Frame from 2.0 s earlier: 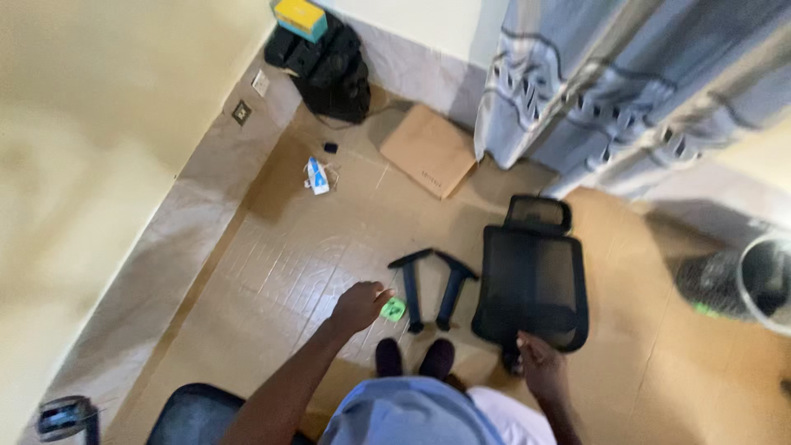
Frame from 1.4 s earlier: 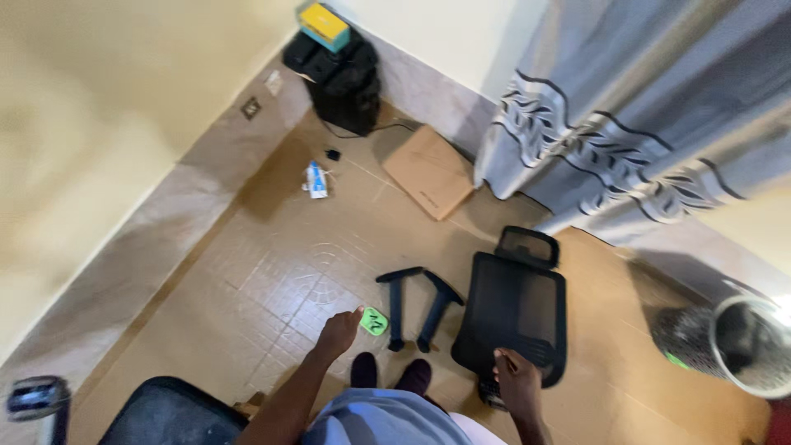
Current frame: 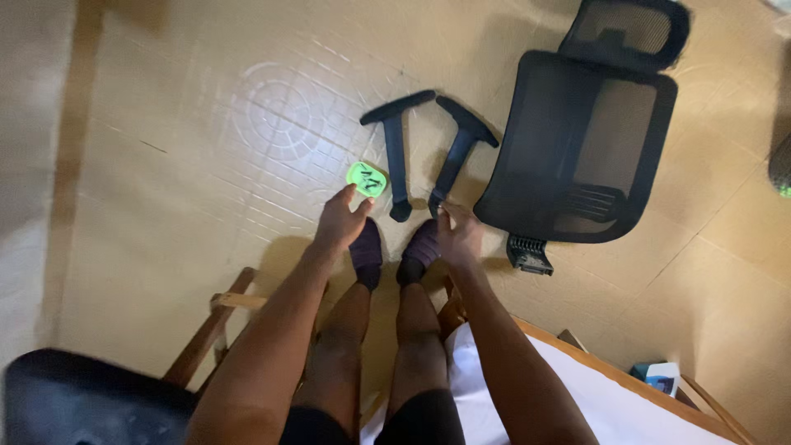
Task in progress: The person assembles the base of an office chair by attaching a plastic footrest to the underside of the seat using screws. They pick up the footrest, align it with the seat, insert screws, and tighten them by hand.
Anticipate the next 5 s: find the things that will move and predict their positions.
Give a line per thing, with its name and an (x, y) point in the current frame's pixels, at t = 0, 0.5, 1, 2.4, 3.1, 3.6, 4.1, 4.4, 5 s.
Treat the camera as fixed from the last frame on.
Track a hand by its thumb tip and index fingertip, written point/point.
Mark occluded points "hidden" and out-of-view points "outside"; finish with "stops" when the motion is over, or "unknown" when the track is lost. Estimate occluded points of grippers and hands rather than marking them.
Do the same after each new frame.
black T-shaped chair armrest: (394, 146) (394, 146) (394, 146) (407, 119) (374, 130) (359, 110) (379, 83) (382, 82) (393, 85)
small silver hex key: (441, 210) (416, 173) (417, 171) (433, 86) (410, 98) (390, 73) (407, 106) (415, 108) (429, 122)
left hand: (371, 200)/(353, 182) (383, 185)/(376, 178) (389, 183)/(383, 180) (401, 136)/(402, 137) (359, 137)/(369, 141) (362, 116)/(365, 104) (395, 137)/(386, 128) (401, 134)/(396, 128) (409, 136)/(408, 128)
right hand: (443, 209)/(444, 200) (419, 180)/(417, 172) (414, 177)/(417, 172) (418, 95)/(423, 107) (397, 99)/(400, 126) (375, 76)/(382, 104) (394, 107)/(395, 115) (405, 108)/(402, 115) (416, 119)/(416, 125)

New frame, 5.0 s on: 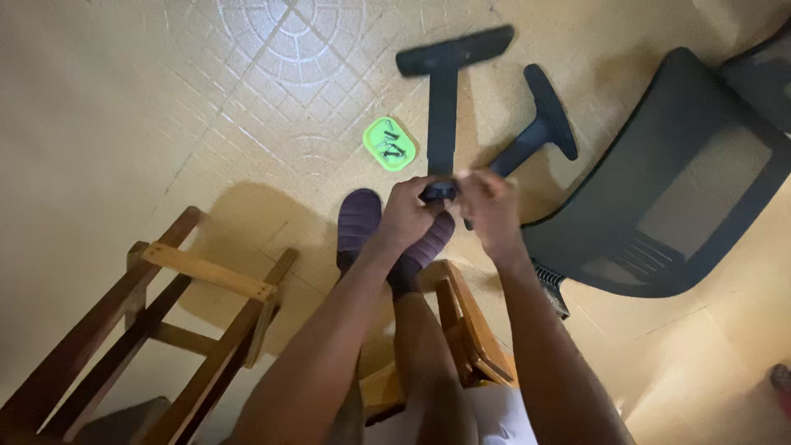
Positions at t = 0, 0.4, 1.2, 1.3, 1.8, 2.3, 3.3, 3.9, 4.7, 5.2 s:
black T-shaped chair armrest: (442, 114) (373, 257) (300, 343) (306, 346) (308, 360) (299, 369) (306, 358) (326, 329) (313, 314) (316, 312)
small silver hex key: (484, 182) (488, 180) (389, 197) (386, 186) (376, 170) (384, 173) hidden (379, 189) (389, 194) (391, 192)
small bunch of dark screws: (391, 145) (391, 145) (391, 145) (391, 145) (391, 145) (391, 145) hidden (390, 169) (395, 156) (394, 160)
left hand: (450, 203)/(451, 185) (370, 331)/(372, 309) (286, 364)/(290, 349) (288, 360)/(292, 346) (274, 368)/(299, 353) (263, 376)/(289, 355) (271, 359)/(298, 339) (294, 321)/(319, 316) (271, 305)/(294, 300) (277, 302)/(301, 297)
right hand: (465, 176)/(463, 181) (480, 181)/(479, 192) (383, 196)/(388, 193) (384, 187)/(384, 184) (379, 170)/(376, 162) (387, 179)/(394, 176) (387, 180)/(384, 174) (381, 192)/(382, 193) (390, 198)/(389, 192) (388, 194)/(387, 191)

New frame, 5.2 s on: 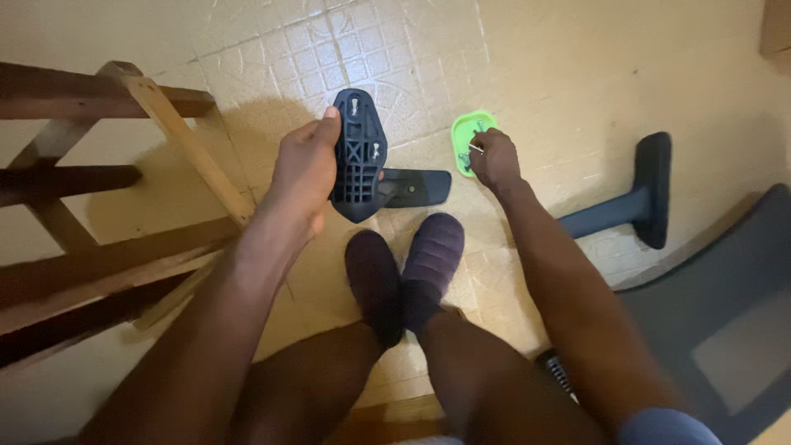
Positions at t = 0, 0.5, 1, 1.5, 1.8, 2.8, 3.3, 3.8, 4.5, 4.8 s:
black T-shaped chair armrest: (368, 173) (370, 170) (363, 178) outside (392, 415) (340, 189) (365, 191) (342, 178) (359, 244) (271, 340)
small silver hex key: (476, 148) (470, 148) (518, 124) (550, 407) (510, 349) (424, 40) outside (427, 2) (495, 101) (591, 149)
small bunch of dark screws: (477, 136) (476, 131) (518, 133) (520, 370) (516, 334) hidden hidden hidden (480, 126) (544, 177)
left hand: (332, 109)/(364, 134) (333, 105)/(364, 133) (321, 99)/(356, 126) outside (329, 366)/(378, 363) (267, 158)/(292, 167) (284, 198)/(294, 206) (289, 185)/(307, 195) (295, 228)/(316, 250) (154, 290)/(215, 301)
right hand: (473, 149)/(472, 146) (467, 153)/(472, 148) (520, 125)/(515, 126) (554, 415)/(537, 414) (525, 334)/(523, 341) (447, 28)/(460, 49) outside outside (474, 118)/(482, 101) (538, 188)/(560, 156)

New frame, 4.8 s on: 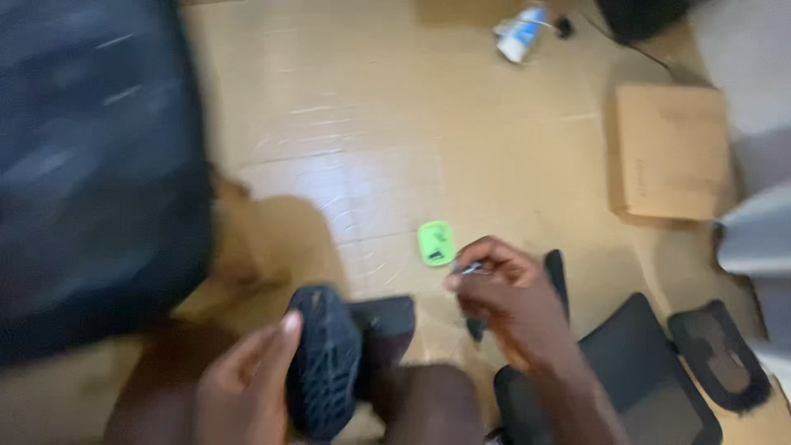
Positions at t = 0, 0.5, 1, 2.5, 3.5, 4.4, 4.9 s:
black T-shaped chair armrest: (336, 352) outside outside outside outside outside outside
black office chair seat with metal mechanism: (87, 167) (87, 167) (87, 167) outside outside outside outside
small silver hex key: (470, 268) outside outside hidden hidden hidden hidden
small bunch of dark screws: (460, 274) outside outside hidden hidden hidden hidden
left hand: (288, 323)/(302, 334) outside outside outside outside outside outside
right hand: (455, 280)/(462, 270) outside outside outside outside outside outside

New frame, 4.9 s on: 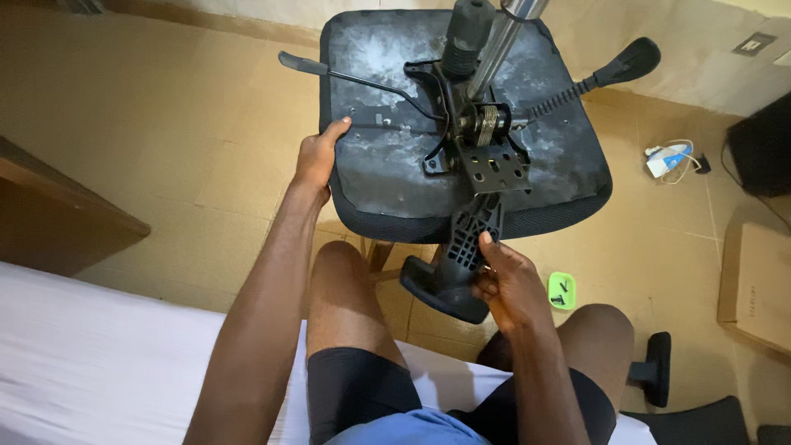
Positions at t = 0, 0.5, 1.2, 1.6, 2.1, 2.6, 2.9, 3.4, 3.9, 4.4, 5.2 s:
black T-shaped chair armrest: (460, 262) (458, 255) (456, 252) (452, 249) (492, 224) (496, 264) (461, 279) (488, 255) (528, 235) (470, 272) (469, 259)
black office chair seat with metal mechanism: (460, 124) (429, 139) (436, 121) (436, 133) (406, 118) (404, 122) (413, 116) (414, 114) (426, 119) (434, 146) (434, 146)
left hand: (345, 120)/(356, 134) (326, 163)/(331, 168) (319, 107)/(333, 116) (325, 101)/(328, 106) (304, 138)/(307, 135) (263, 120)/(263, 132) (269, 118)/(267, 110) (288, 152)/(271, 160) (327, 193)/(306, 189) (454, 302)/(436, 269) (475, 293)/(466, 270)
right hand: (489, 235)/(481, 256) (488, 226)/(481, 249) (482, 231)/(470, 250) (479, 223)/(467, 248) (518, 180)/(502, 195) (527, 232)/(511, 250) (502, 256)/(491, 282) (527, 223)/(510, 241) (557, 202)/(547, 229) (493, 234)/(491, 265) (506, 250)/(517, 264)

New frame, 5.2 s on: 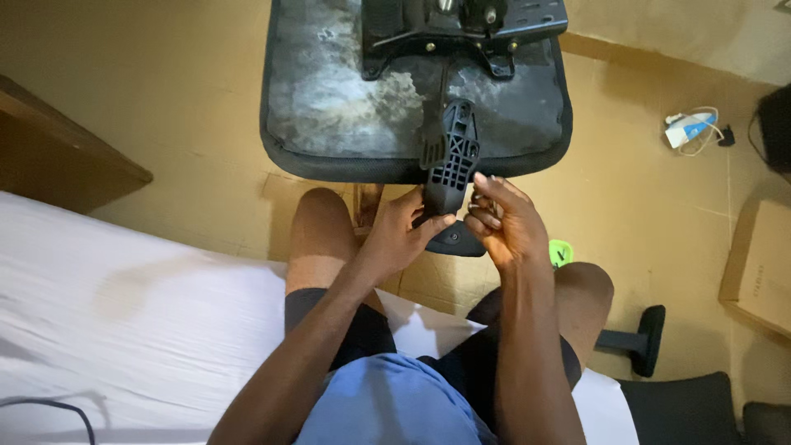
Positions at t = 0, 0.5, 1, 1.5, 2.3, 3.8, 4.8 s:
black T-shaped chair armrest: (447, 185) (443, 178) (448, 172) (443, 171) (433, 170) (444, 217) (447, 212)
small silver hex key: (473, 205) (480, 211) (478, 210) (535, 212) (487, 223) hidden hidden
small bunch of dark screws: (475, 213) (483, 219) (485, 220) (541, 221) (485, 231) hidden hidden
left hand: (451, 219)/(446, 199) (451, 200)/(421, 217) (459, 202)/(435, 210) (447, 199)/(433, 199) (437, 206)/(428, 200) (441, 262)/(439, 237) (373, 203)/(405, 203)
right hand: (484, 175)/(494, 190) (483, 191)/(487, 204) (482, 195)/(485, 207) (546, 196)/(540, 208) (494, 207)/(492, 218) (484, 182)/(479, 207) (466, 170)/(461, 193)

